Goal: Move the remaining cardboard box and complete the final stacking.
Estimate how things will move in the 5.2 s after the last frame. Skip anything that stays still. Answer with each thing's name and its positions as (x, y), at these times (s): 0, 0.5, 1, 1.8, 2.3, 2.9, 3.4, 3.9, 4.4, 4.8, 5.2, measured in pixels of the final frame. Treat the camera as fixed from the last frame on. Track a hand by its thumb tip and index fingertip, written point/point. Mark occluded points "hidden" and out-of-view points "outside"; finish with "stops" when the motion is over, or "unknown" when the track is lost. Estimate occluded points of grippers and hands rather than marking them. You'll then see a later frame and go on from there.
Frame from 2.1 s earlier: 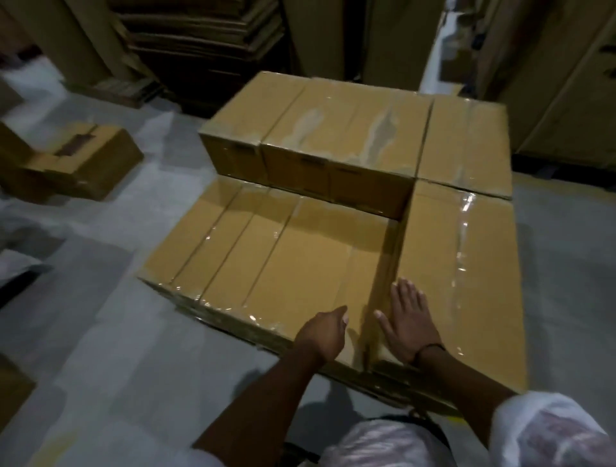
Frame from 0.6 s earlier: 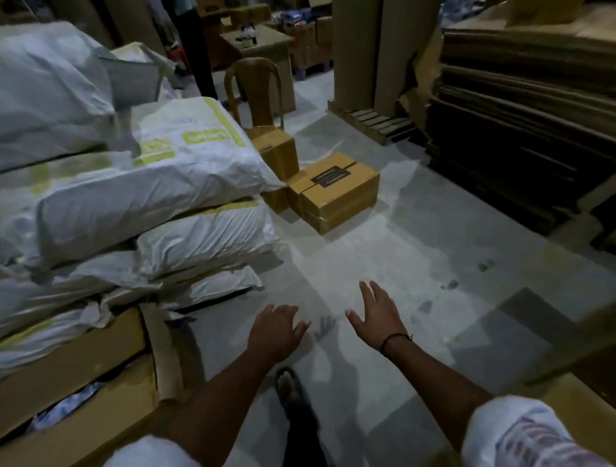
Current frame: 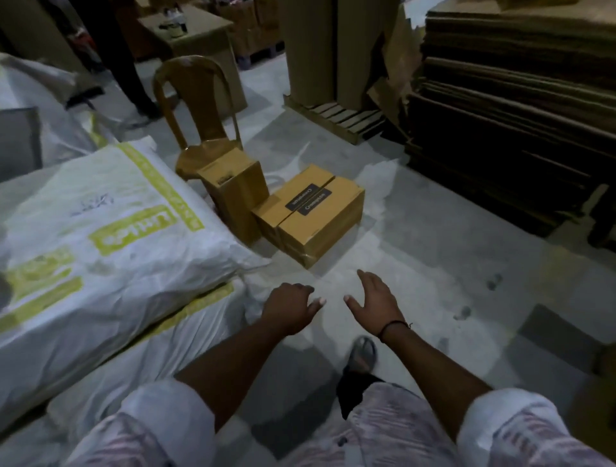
Crompton cardboard box with clear tape: (323, 221) (323, 221) (323, 221) (343, 216) (361, 234) (390, 226) (517, 229) outside outside outside hidden
left hand: (325, 299)/(310, 292) (317, 172)/(303, 199) (307, 163)/(300, 177) (318, 199)/(309, 202) (340, 213)/(332, 212) (386, 177)/(380, 173) (527, 157)/(536, 138) outside outside unknown
right hand: (346, 295)/(361, 271) (337, 197)/(342, 187) (333, 173)/(341, 168) (323, 198)/(335, 200) (355, 204)/(370, 221) (399, 193)/(420, 211) (522, 183)/(563, 192) outside unknown

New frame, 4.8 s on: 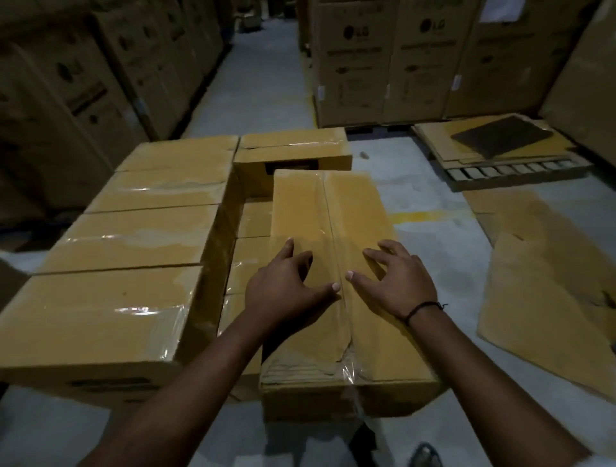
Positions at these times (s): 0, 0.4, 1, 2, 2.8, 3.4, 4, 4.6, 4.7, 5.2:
Crompton cardboard box with clear tape: (339, 279) (411, 209) (369, 167) (328, 151) (323, 154) (334, 148) (329, 146) (326, 145) stops
left hand: (344, 282)/(312, 252) (417, 212)/(365, 197) (369, 168)/(332, 172) (338, 153)/(315, 168) (367, 172)/(337, 177) (376, 183)/(357, 176) (369, 182)/(351, 176) (370, 182)/(343, 179) (369, 183)/(343, 179) (362, 178)/(342, 180)
right hand: (348, 272)/(366, 248) (411, 206)/(409, 186) (365, 159)/(358, 151) (328, 154)/(316, 154) (350, 167)/(331, 164) (370, 155)/(354, 160) (357, 156)/(343, 154) (359, 157)/(341, 154) (359, 157)/(340, 154) (357, 158)/(336, 155)

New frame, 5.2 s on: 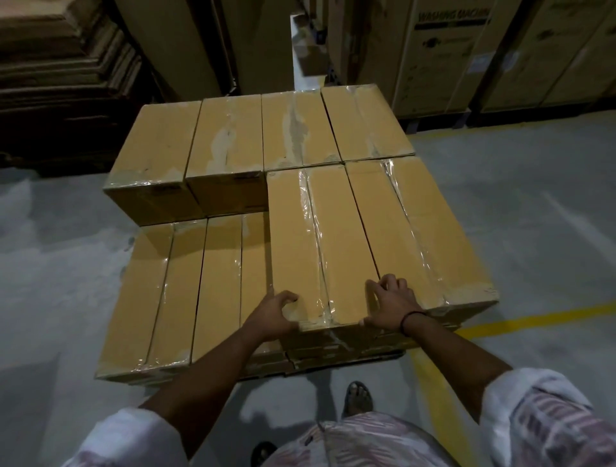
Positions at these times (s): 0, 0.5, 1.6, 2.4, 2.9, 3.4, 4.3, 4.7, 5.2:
Crompton cardboard box with clear tape: (319, 245) (321, 236) (322, 231) (324, 236) (316, 242) hidden hidden hidden hidden
left hand: (299, 328)/(296, 295) (288, 257)/(268, 247) (289, 262)/(269, 251) (292, 297)/(274, 292) (227, 310)/(210, 295) outside outside outside outside
right hand: (360, 321)/(369, 285) (353, 267)/(367, 242) (348, 261)/(362, 239) (346, 268)/(361, 244) (241, 281)/(252, 249) (15, 383)/(31, 335) outside outside outside

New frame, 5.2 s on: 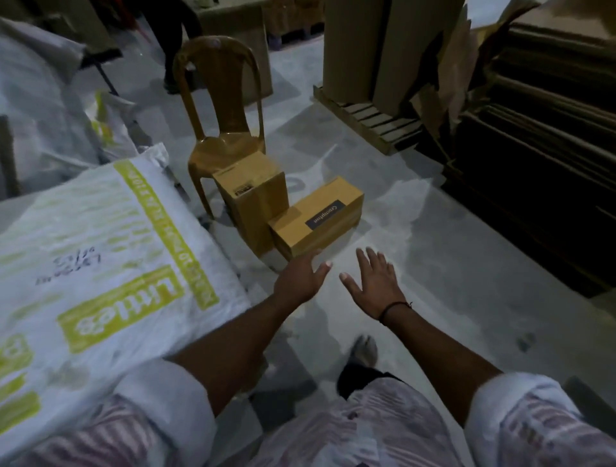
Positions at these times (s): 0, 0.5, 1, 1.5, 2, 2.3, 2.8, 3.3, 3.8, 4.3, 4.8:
Crompton cardboard box with yellow tape: (254, 197) (254, 197) (254, 197) (255, 200) (265, 213) (268, 212) (287, 186) (352, 182) (471, 275) outside hidden
left hand: (330, 260)/(319, 253) (311, 184)/(300, 184) (278, 164)/(268, 169) (232, 164)/(226, 170) (229, 169)/(217, 173) (239, 166)/(220, 166) (278, 147)/(253, 142) (358, 169)/(335, 147) (487, 311)/(473, 258) outside unknown
right hand: (345, 272)/(361, 248) (341, 181)/(347, 170) (307, 160)/(313, 152) (256, 157)/(263, 147) (245, 164)/(249, 153) (252, 161)/(254, 148) (292, 144)/(295, 121) (374, 169)/(397, 145) (514, 324)/(582, 315) unknown

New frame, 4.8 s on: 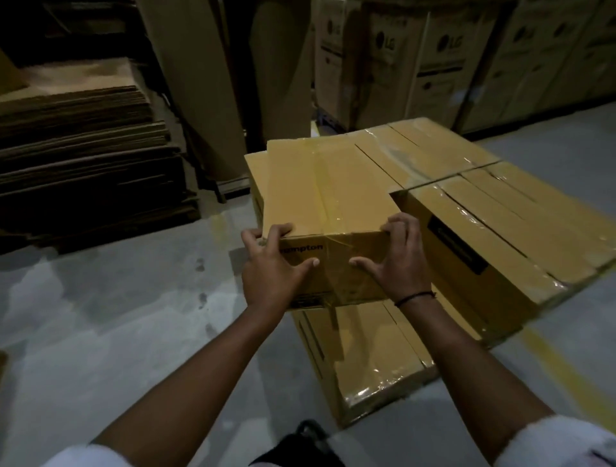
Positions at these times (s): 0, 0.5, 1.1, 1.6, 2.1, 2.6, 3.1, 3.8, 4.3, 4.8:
Crompton cardboard box with yellow tape: (327, 217) (358, 197) (354, 201) (382, 205) (458, 250) (472, 272) (503, 285) (499, 267) (495, 260) (490, 258)
left hand: (319, 258)/(290, 226) (351, 263)/(334, 248) (342, 236)/(326, 221) (369, 238)/(347, 222) (441, 291)/(418, 260) (467, 327)/(432, 291) (487, 377)/(474, 343) (471, 352)/(461, 325) (465, 347)/(456, 321) (460, 346)/(454, 318)
right hand: (352, 263)/(382, 228) (392, 266)/(407, 243) (370, 247)/(388, 219) (380, 235)/(396, 210) (450, 260)/(455, 236) (467, 287)/(464, 265) (535, 357)/(516, 329) (538, 310)/(520, 295) (539, 305)/(519, 293) (535, 303)/(515, 289)

